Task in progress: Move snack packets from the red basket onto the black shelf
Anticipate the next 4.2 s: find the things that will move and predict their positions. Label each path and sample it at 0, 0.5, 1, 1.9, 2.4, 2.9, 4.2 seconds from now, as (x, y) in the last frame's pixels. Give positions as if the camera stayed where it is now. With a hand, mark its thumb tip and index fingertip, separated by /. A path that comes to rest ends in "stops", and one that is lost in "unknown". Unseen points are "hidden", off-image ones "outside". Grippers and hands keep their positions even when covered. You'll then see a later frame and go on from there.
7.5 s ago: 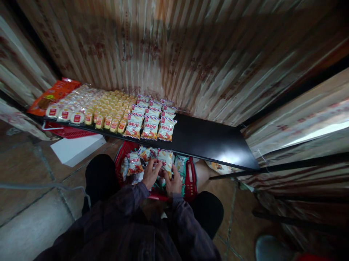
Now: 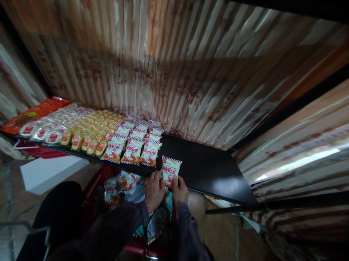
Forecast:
white shrimp snack packet with striped edges: (170, 173) (173, 168) (174, 163) (175, 160) (174, 156) (176, 148) (168, 135)
left hand: (161, 181)/(163, 172) (165, 182)/(167, 168) (168, 179)/(170, 166) (170, 178)/(172, 165) (173, 177)/(174, 164) (175, 167)/(175, 156) (171, 151)/(171, 146)
right hand: (176, 176)/(173, 176) (179, 171)/(181, 168) (179, 167)/(178, 166) (176, 167)/(178, 167) (177, 162)/(179, 163) (178, 153)/(179, 155) (170, 137)/(171, 139)

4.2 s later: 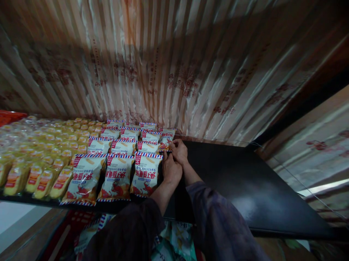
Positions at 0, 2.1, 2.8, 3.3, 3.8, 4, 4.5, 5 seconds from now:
right hand: (170, 142)/(172, 143) (166, 151)/(162, 142) (182, 204)/(177, 188) outside/(172, 252) outside/(178, 247) outside/(179, 245) outside/(173, 247) outside/(160, 255)

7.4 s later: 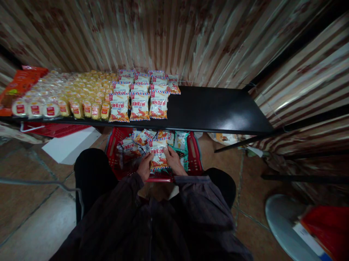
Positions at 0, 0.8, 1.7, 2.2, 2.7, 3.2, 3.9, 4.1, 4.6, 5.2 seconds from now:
white shrimp snack packet with striped edges: (159, 155) (158, 150) (153, 154) (153, 155) (160, 150) (166, 147) (169, 152) (170, 153) (167, 136) (181, 132)
left hand: (155, 152)/(157, 152) (154, 153)/(155, 154) (154, 155)/(155, 153) (153, 155)/(155, 153) (156, 151)/(156, 146) (161, 144)/(160, 141) (168, 154)/(166, 148) (168, 153)/(167, 152) (167, 137)/(165, 137) (176, 132)/(176, 132)
right hand: (164, 148)/(161, 148) (164, 148)/(160, 147) (160, 154)/(159, 150) (162, 153)/(160, 149) (158, 152)/(161, 143) (168, 146)/(167, 141) (180, 139)/(175, 143) (182, 139)/(175, 142) (174, 143)/(171, 139) (183, 140)/(182, 136)

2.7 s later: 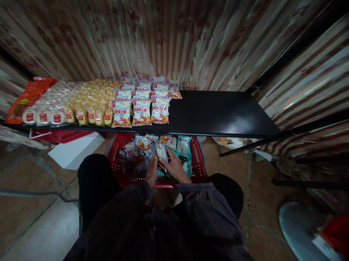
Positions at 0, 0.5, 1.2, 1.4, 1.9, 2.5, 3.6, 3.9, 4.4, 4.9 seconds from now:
white shrimp snack packet with striped edges: (162, 155) (168, 153) (173, 158) (174, 158) (170, 141) (185, 136) (189, 121) (191, 112) (190, 108) (190, 105)
left hand: (159, 157)/(158, 152) (163, 149)/(162, 147) (170, 160)/(168, 154) (171, 159)/(170, 157) (169, 143)/(167, 142) (178, 138)/(178, 137) (182, 132)/(178, 128) (185, 123)/(182, 120) (182, 119)/(179, 115) (182, 125)/(181, 114)
right hand: (160, 158)/(163, 149) (170, 152)/(169, 146) (183, 145)/(178, 148) (184, 144)/(178, 147) (176, 149)/(173, 144) (185, 145)/(184, 141) (191, 127)/(189, 126) (194, 117)/(191, 117) (193, 113)/(193, 111) (193, 114)/(192, 111)

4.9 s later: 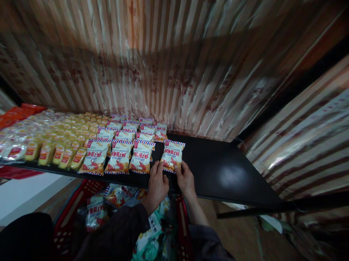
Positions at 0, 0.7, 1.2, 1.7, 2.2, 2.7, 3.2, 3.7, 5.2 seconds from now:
white shrimp snack packet with striped edges: (172, 156) (168, 144) (166, 140) (164, 138) (164, 138) (164, 138) (163, 141) stops
left hand: (164, 177)/(163, 162) (166, 169)/(167, 156) (166, 164)/(166, 152) (165, 163)/(165, 151) (165, 163)/(165, 151) (165, 163)/(165, 151) (168, 175)/(169, 163) (150, 217)/(155, 200) (120, 206)/(117, 195)
right hand: (175, 165)/(177, 160) (173, 153)/(173, 147) (172, 147)/(172, 142) (171, 146)/(172, 139) (169, 146)/(172, 139) (169, 146)/(174, 140) (171, 161)/(172, 154) (157, 206)/(154, 191) (162, 205)/(165, 203)

